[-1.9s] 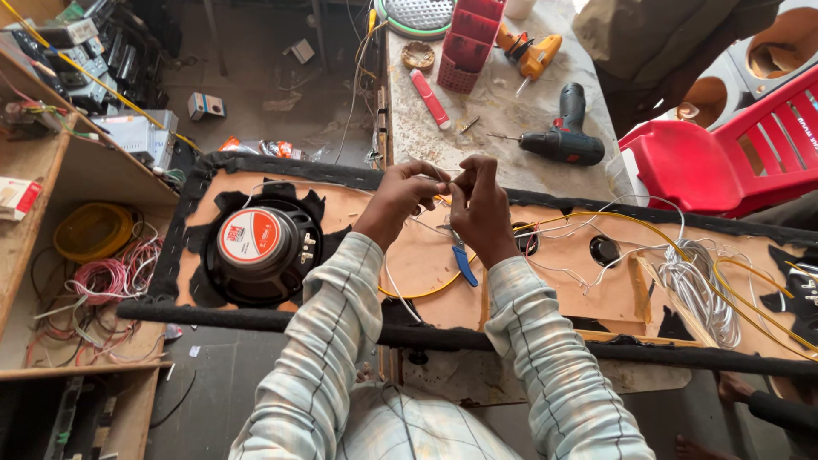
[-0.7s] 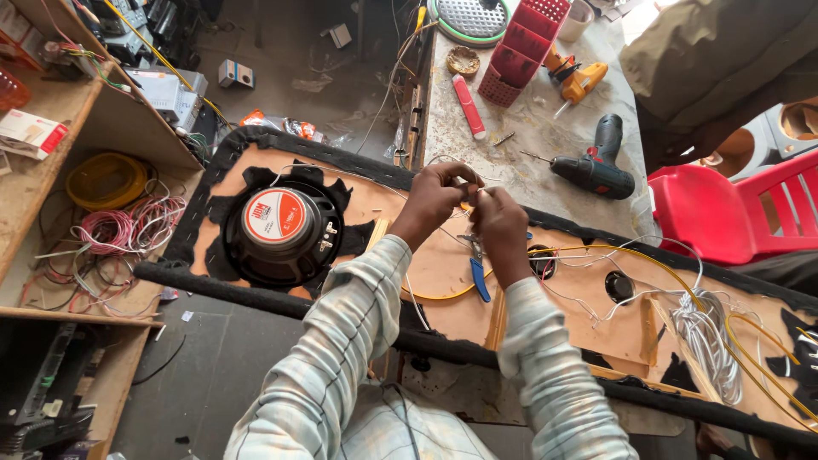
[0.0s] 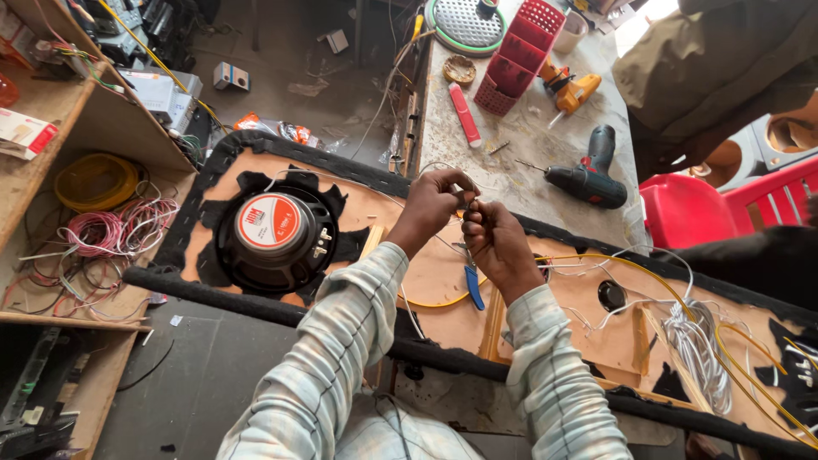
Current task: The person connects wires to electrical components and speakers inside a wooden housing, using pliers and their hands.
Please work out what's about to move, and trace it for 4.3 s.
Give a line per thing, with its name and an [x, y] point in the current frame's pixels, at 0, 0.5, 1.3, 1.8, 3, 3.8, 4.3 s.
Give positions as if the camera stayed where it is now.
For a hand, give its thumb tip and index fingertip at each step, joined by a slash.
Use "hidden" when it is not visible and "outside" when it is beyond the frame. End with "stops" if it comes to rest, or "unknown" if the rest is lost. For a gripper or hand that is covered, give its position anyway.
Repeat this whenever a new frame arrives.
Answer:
thin white wire: [403, 284] [402, 280] [403, 275] [411, 265] [415, 258] [414, 264] [427, 247]
long yellow wire: [440, 304] [442, 304] [442, 308] [449, 307] [452, 320] stops
left hand: [472, 194]/[475, 190] [466, 192]/[469, 189] [469, 195]/[469, 193] [471, 195]/[472, 194] [458, 200]/[467, 185] [445, 194]/[443, 185] [458, 191]/[454, 166]
right hand: [479, 199]/[468, 202] [469, 207]/[480, 201] [479, 198]/[471, 201] [480, 203]/[473, 209] [485, 197]/[489, 197] [477, 209]/[478, 204] [473, 197]/[485, 194]

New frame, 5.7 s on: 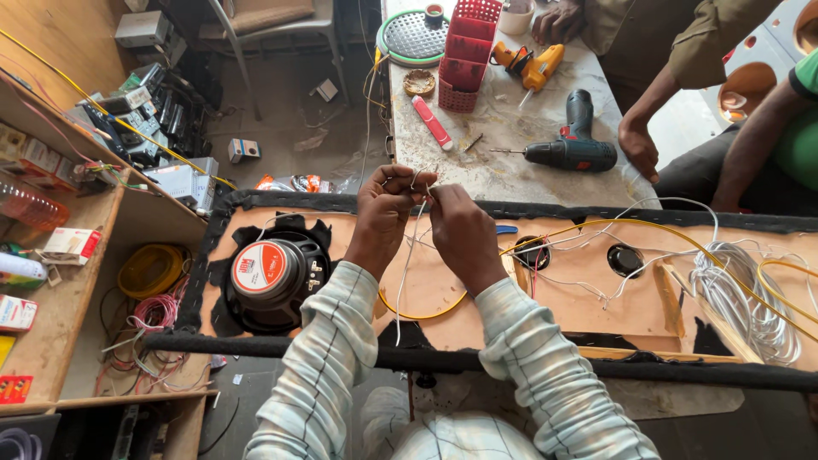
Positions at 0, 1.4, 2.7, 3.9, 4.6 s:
blue-handled pliers: [502, 230] [502, 230] [462, 263] [454, 195] [455, 192]
thin white wire: [409, 258] [410, 259] [407, 273] [428, 269] [430, 271]
left hand: [416, 196]/[406, 171] [418, 193]/[408, 170] [426, 183]/[421, 172] [440, 181]/[440, 179] [444, 185]/[445, 179]
right hand: [430, 198]/[434, 197] [437, 195]/[442, 194] [450, 238]/[474, 220] [453, 203]/[444, 184] [457, 202]/[449, 188]

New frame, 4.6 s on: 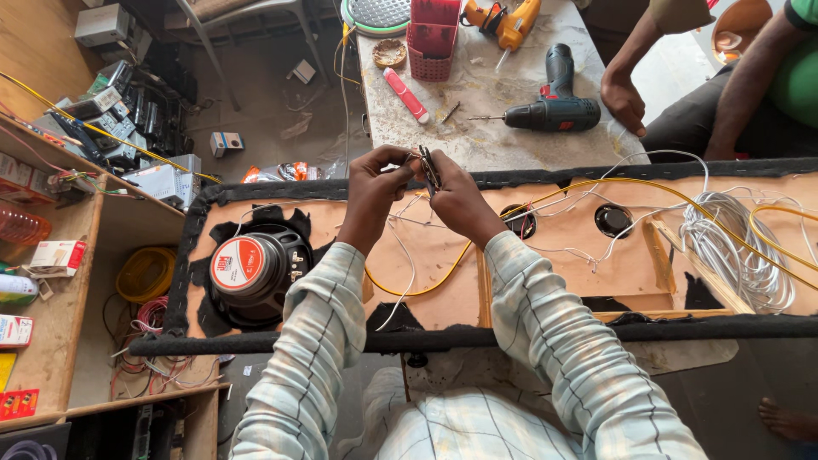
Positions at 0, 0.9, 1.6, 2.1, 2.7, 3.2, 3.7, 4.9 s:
blue-handled pliers: [429, 171] [429, 171] [428, 195] [441, 173] [456, 243] stops
left hand: [416, 165]/[417, 159] [418, 164]/[417, 163] [432, 181]/[399, 183] [422, 179]/[392, 192] [404, 172]/[407, 173] [414, 175]/[411, 176] [404, 177]/[407, 170] [412, 162]/[409, 159]
right hand: [433, 182]/[423, 167] [437, 186]/[430, 180] [438, 202]/[422, 194] [447, 186]/[437, 182] [428, 172]/[433, 162] [421, 177]/[423, 168] [436, 173]/[435, 191] [436, 158]/[435, 166]

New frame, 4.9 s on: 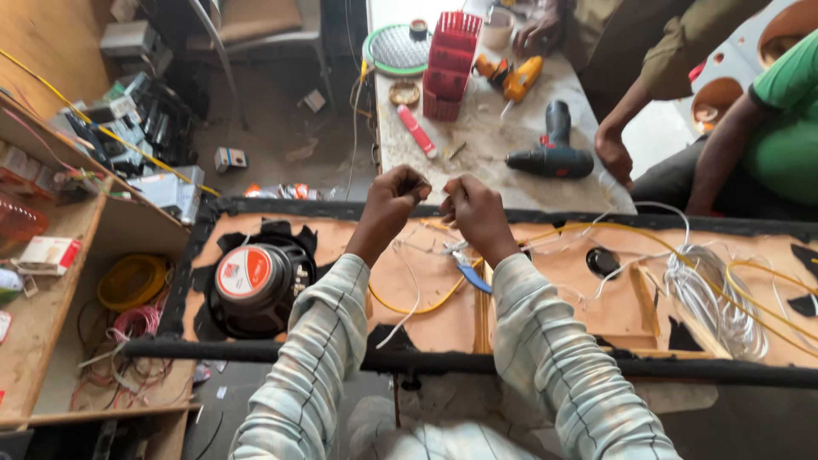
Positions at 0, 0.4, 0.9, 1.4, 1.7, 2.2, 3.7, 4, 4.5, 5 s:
right hand: [450, 186]/[447, 193] [435, 203]/[443, 203] [436, 197]/[441, 196] [445, 188]/[446, 172] [441, 189]/[437, 181] [439, 179]/[441, 196] [439, 186]/[436, 199] [436, 189]/[441, 185] [446, 186]/[447, 192] [440, 195]/[437, 208]

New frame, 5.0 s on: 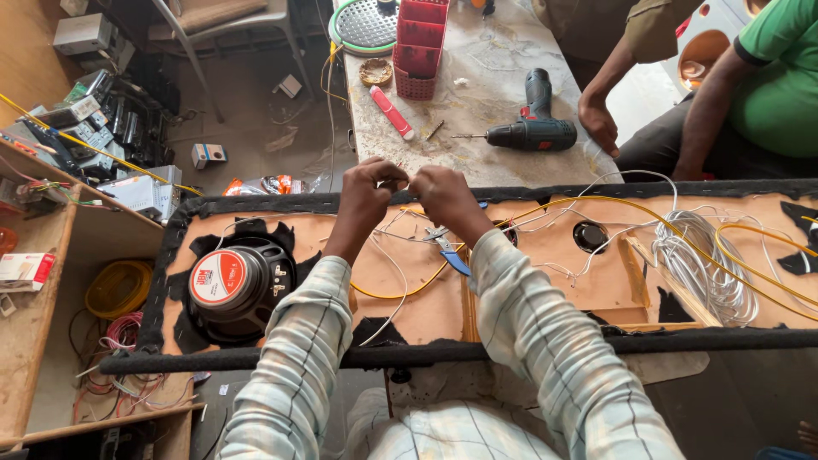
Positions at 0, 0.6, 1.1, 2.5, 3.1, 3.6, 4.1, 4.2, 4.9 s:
blue-handled pliers: [446, 248] [446, 248] [446, 248] [446, 248] [446, 248] [446, 248] [446, 248] [446, 248] [454, 180]
long yellow wire: [410, 293] [410, 293] [410, 293] [412, 275] [412, 276] [410, 274] [406, 270] [409, 270] [414, 280]
left hand: [400, 182]/[404, 175] [392, 170]/[388, 166] [400, 176]/[400, 173] [387, 155]/[388, 149] [381, 154]/[385, 149] [386, 153]/[389, 147] [380, 158]/[392, 146] [382, 154]/[391, 145] [388, 150]/[388, 146]
right hand: [418, 180]/[416, 194] [489, 143]/[487, 149] [403, 172]/[412, 170] [398, 153]/[402, 149] [393, 150]/[401, 155] [406, 142]/[405, 151] [408, 140]/[403, 160] [410, 142]/[408, 156] [442, 183]/[455, 174]

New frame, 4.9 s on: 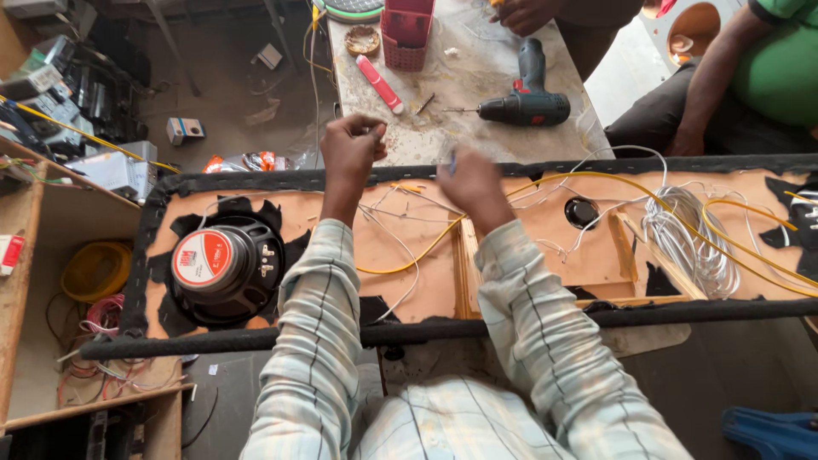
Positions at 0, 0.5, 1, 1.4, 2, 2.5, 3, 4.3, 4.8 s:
blue-handled pliers: [452, 161] [429, 147] [420, 155] [420, 155] [419, 158] [425, 165] [418, 172] [478, 219] [478, 219]
left hand: [384, 128]/[384, 124] [399, 130]/[398, 127] [408, 139]/[408, 133] [409, 139]/[409, 135] [410, 140]/[408, 135] [408, 144]/[407, 141] [405, 140]/[406, 137] [403, 126]/[400, 132] [419, 144]/[421, 141]
right hand: [439, 165]/[451, 156] [430, 173]/[427, 155] [421, 175]/[413, 159] [423, 177]/[413, 158] [422, 176]/[409, 152] [424, 181]/[422, 177] [415, 164]/[409, 161] [448, 162]/[462, 141] [430, 146]/[433, 143]

